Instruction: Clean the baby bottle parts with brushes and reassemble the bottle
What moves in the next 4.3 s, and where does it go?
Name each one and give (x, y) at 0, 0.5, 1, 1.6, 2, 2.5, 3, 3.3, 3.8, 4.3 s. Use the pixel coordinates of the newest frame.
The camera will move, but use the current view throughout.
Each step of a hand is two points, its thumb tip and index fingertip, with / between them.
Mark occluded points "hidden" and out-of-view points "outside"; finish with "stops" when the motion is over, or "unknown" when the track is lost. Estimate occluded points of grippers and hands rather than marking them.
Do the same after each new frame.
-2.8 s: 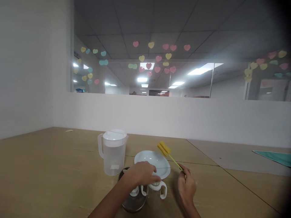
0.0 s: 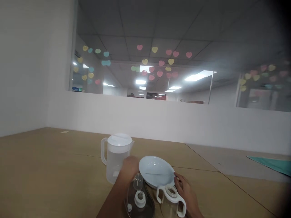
weighted straw with clear disc: (129, 204) (129, 204) (135, 171) (151, 156) (156, 164) (157, 164) (155, 166) (158, 170) (159, 170) (161, 171)
thin wire straw brush: (159, 174) (165, 180) (166, 179) (171, 176) (174, 174) (174, 171) (171, 175) stops
right hand: (175, 177)/(172, 174) (182, 175)/(182, 176) (183, 176)/(184, 174) (202, 178)/(205, 178) (202, 178)/(205, 177) (202, 176)/(204, 175) (195, 176)/(195, 173) (194, 176)/(194, 172) (197, 176)/(196, 179) (191, 174)/(190, 178)

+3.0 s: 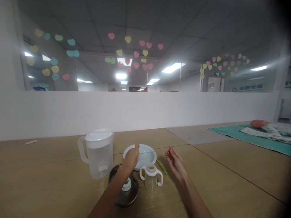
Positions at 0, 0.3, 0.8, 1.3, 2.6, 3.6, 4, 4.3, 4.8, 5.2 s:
weighted straw with clear disc: (138, 150) (141, 153) (142, 153) (143, 153) (142, 151) (148, 153) (151, 154) (150, 151) (148, 151) (150, 150)
thin wire straw brush: (151, 153) (151, 153) (152, 155) (151, 154) (150, 152) (152, 154) (154, 159) hidden hidden hidden
left hand: (135, 153)/(139, 148) (140, 158)/(141, 147) (141, 155)/(143, 154) (142, 153)/(145, 153) (141, 151)/(144, 150) (147, 151)/(149, 152) (149, 154)/(153, 154) (148, 151)/(153, 151) (146, 151)/(151, 151) (147, 151)/(153, 151)
right hand: (169, 149)/(170, 147) (168, 149)/(168, 146) (171, 149)/(171, 151) (166, 149)/(166, 152) (162, 152)/(162, 151) (160, 153)/(158, 152) (158, 155)/(155, 154) (161, 153)/(157, 151) (158, 155)/(155, 157) (157, 155)/(155, 161)

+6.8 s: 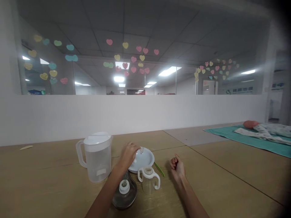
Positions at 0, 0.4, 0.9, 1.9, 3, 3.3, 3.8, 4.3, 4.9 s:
bottle nipple with white collar: (124, 186) (124, 186) (124, 186) (124, 186) (142, 170) (147, 166) (158, 167) (161, 160) (157, 160)
weighted straw with clear disc: (140, 151) (138, 154) (137, 163) (149, 157) (148, 170) stops
left hand: (138, 149)/(142, 149) (135, 152)/(139, 151) (136, 161)/(138, 163) (148, 156)/(151, 158) unknown
right hand: (174, 152)/(175, 161) (167, 152)/(166, 160) (165, 152)/(164, 161) (163, 153)/(162, 162) (164, 153)/(158, 161) (150, 170)/(154, 156) (157, 170)/(156, 163) (158, 163)/(162, 154) (156, 162)/(160, 154)

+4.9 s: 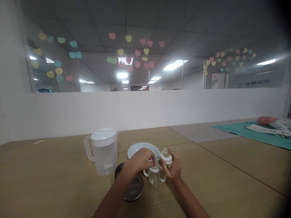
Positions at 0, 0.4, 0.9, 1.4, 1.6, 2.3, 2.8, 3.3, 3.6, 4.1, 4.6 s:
bottle nipple with white collar: (166, 156) (161, 158) (154, 161) stops
weighted straw with clear disc: (155, 167) (153, 173) (151, 180) (152, 181) (152, 181) (153, 181) stops
left hand: (154, 163)/(155, 164) (155, 165)/(156, 157) (152, 172)/(155, 159) (152, 173)/(155, 159) (152, 174)/(153, 157) (153, 175)/(154, 156) (154, 175)/(156, 154) (154, 174)/(157, 151) (154, 173)/(157, 152) (152, 173)/(155, 157) (152, 172)/(155, 156)
right hand: (163, 158)/(167, 150) (160, 161)/(161, 154) (155, 164)/(155, 159) (155, 164)/(154, 160) (155, 163)/(155, 161) (157, 160)/(154, 161) (159, 159)/(152, 157) (158, 157)/(155, 155) (159, 158)/(156, 158) (159, 161)/(156, 160) (157, 164)/(156, 156)

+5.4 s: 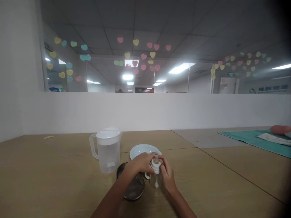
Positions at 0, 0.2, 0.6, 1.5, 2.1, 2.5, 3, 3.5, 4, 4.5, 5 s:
clear dome bottle cap: (135, 177) (135, 177) (135, 177) (135, 177) (135, 177) (135, 177) (135, 177) (131, 172) (131, 164) (154, 160) (154, 161)
left hand: (155, 175)/(159, 158) (155, 176)/(158, 153) (154, 176)/(157, 151) (155, 175)/(157, 162) (152, 175)/(152, 168) (152, 173)/(150, 169) (154, 175)/(150, 170) (138, 172)/(137, 158) (132, 165)/(133, 157) (154, 163)/(156, 152) (153, 164)/(156, 156)
right hand: (161, 163)/(157, 158) (160, 165)/(158, 159) (158, 164)/(158, 162) (160, 163)/(156, 158) (154, 165)/(158, 162) (152, 165)/(155, 160) (154, 164)/(152, 159) (151, 165)/(152, 160) (150, 166)/(152, 157) stops

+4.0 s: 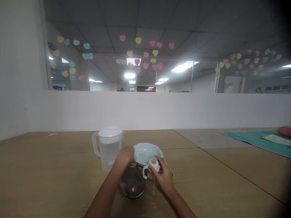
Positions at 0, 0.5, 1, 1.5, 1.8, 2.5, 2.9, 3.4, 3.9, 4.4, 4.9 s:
bottle nipple with white collar: (154, 163) (155, 165) (155, 166) (154, 166) (154, 168) (162, 169) (155, 168) (157, 165) (156, 167) (155, 169) (156, 154)
clear dome bottle cap: (132, 162) (155, 159) (155, 161) (155, 161) (154, 162) (163, 164) (153, 147) (148, 162) (156, 161) (155, 163) (153, 149)
left hand: (133, 163)/(135, 155) (155, 162)/(157, 152) (154, 163)/(157, 155) (154, 163)/(155, 156) (152, 164)/(155, 157) (165, 169)/(166, 161) (152, 149)/(157, 141) (145, 163)/(150, 161) (156, 167)/(161, 161) (161, 157)/(153, 158) (156, 145)/(150, 149)
right hand: (151, 165)/(154, 156) (151, 166)/(158, 152) (150, 166)/(157, 153) (149, 166)/(156, 152) (149, 168)/(155, 153) (156, 167)/(161, 157) (150, 169)/(156, 156) (152, 166)/(157, 155) (151, 167)/(158, 154) stops

